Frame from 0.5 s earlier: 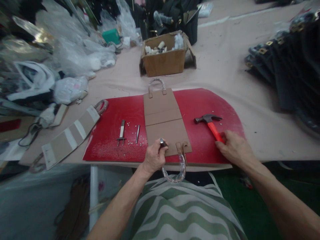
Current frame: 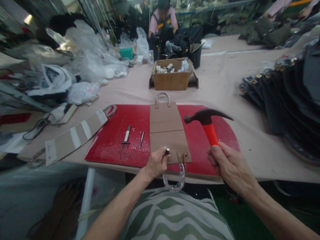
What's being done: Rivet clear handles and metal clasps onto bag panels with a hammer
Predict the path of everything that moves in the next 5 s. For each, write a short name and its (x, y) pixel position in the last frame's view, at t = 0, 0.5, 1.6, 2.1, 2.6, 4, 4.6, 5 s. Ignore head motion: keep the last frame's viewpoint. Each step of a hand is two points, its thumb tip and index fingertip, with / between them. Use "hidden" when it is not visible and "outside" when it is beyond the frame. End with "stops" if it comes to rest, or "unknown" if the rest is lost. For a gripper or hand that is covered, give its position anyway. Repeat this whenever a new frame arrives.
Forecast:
claw hammer with red and black handle: (213, 138) (226, 149) (187, 143) (187, 144) (187, 144) (187, 144) (187, 145) (190, 144)
right hand: (209, 148)/(211, 158) (209, 160)/(213, 170) (184, 149)/(187, 151) (185, 148)/(188, 150) (184, 148)/(187, 150) (185, 148)/(187, 150) (185, 148)/(187, 150) (186, 147)/(189, 152)

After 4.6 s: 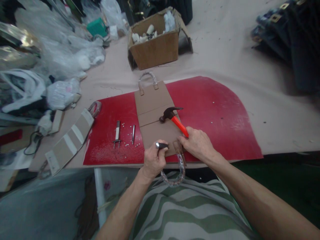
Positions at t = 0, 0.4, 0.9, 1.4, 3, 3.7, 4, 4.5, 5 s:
claw hammer with red and black handle: (184, 131) (187, 131) (195, 134) (200, 155) (309, 164) (181, 134) stops
dark flat metal punch: (162, 145) (163, 143) (165, 144) (165, 143) (166, 142) (165, 145) (139, 133) (124, 128) (123, 131)
left hand: (164, 147)/(167, 144) (165, 148)/(167, 145) (166, 149)/(167, 146) (165, 148)/(167, 147) (165, 148)/(168, 145) (166, 149)/(168, 146) (142, 134)/(142, 131) (124, 133)/(125, 133) (134, 129)/(132, 133)
right hand: (182, 136)/(185, 136) (182, 134)/(187, 140) (192, 139)/(200, 149) (201, 161)/(215, 172) (233, 172)/(233, 174) (181, 139)/(186, 142) (177, 140)/(185, 138) stops

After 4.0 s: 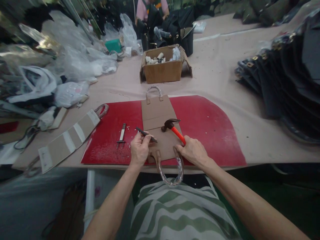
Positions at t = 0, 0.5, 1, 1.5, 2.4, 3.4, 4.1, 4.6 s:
claw hammer with red and black handle: (181, 138) (182, 137) (183, 138) (183, 139) (184, 139) (195, 159) (197, 134) (207, 136)
dark flat metal punch: (146, 135) (129, 130) (129, 132) (128, 135) stops
thin round metal punch: (137, 137) (137, 137) (138, 132) (160, 142) (166, 148) (164, 148) (167, 147) (138, 127)
left hand: (149, 135)/(149, 133) (131, 134)/(130, 135) (140, 131)/(138, 135) (163, 141)/(161, 141) (167, 150)/(170, 149) (166, 150)/(170, 147) (167, 151)/(170, 150) (141, 129)/(141, 130)
right hand: (178, 145)/(184, 144) (178, 144)/(184, 145) (179, 144)/(184, 144) (178, 144)/(184, 144) (179, 143)/(183, 145) (200, 162)/(207, 172) (194, 135)/(198, 144) (177, 149)/(184, 145)

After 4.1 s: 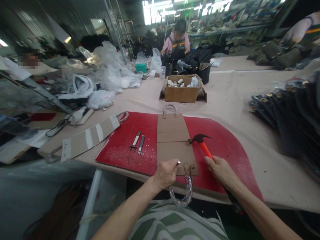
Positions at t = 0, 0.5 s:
claw hammer with red and black handle: (210, 157) (219, 161)
thin round metal punch: (178, 164) (153, 139)
left hand: (178, 168)/(181, 167) (156, 142)/(155, 142)
right hand: (206, 157)/(210, 167) (188, 168)/(195, 165)

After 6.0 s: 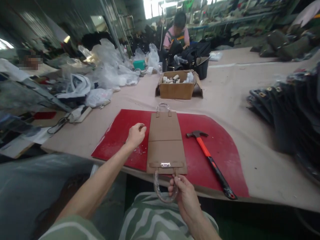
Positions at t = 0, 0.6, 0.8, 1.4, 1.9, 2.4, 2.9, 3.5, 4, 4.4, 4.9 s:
two-pronged metal punch: hidden (128, 136) (129, 135) (129, 132) (120, 138) (150, 146) (148, 147) (141, 146) (141, 147) (142, 147) (144, 147)
left hand: (145, 127)/(146, 126) (122, 146)/(125, 145) (122, 139)/(123, 140) (129, 138)/(126, 137) (128, 138)/(129, 140) (156, 149)/(158, 150) (153, 150)/(155, 151) (146, 150)/(149, 149) (147, 152)/(150, 152) (146, 152)/(150, 152) (149, 152)/(152, 152)
right hand: (175, 175)/(176, 178) (175, 171)/(178, 174) (174, 168)/(177, 171) unknown

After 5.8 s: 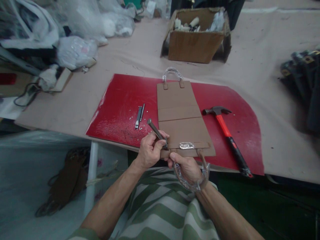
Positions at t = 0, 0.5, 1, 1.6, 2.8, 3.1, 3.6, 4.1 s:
claw hammer with red and black handle: (227, 133) (227, 133) (227, 133) (227, 133) outside (249, 142) (249, 151) (249, 151)
two-pronged metal punch: (157, 132) (160, 128) (165, 132) (168, 141) (172, 138) (171, 138) (169, 149) (163, 138)
tan bag panel with metal clasp: (181, 119) (183, 116) (183, 115) (183, 116) (183, 116) (183, 116) (183, 117) (187, 116)
left hand: (164, 141)/(167, 137) (166, 137)/(169, 134) (168, 140)/(172, 137) (171, 145)/(174, 143) (171, 146)/(175, 142) (170, 145)/(175, 142) (172, 148)/(176, 145) (170, 142)/(171, 139)
right hand: (171, 153)/(169, 161) (171, 149)/(171, 156) (177, 153)/(173, 152) (226, 162)/(222, 159) (253, 184)/(249, 187) (244, 156)/(249, 169) (220, 147)/(219, 144) (206, 145)/(206, 147)

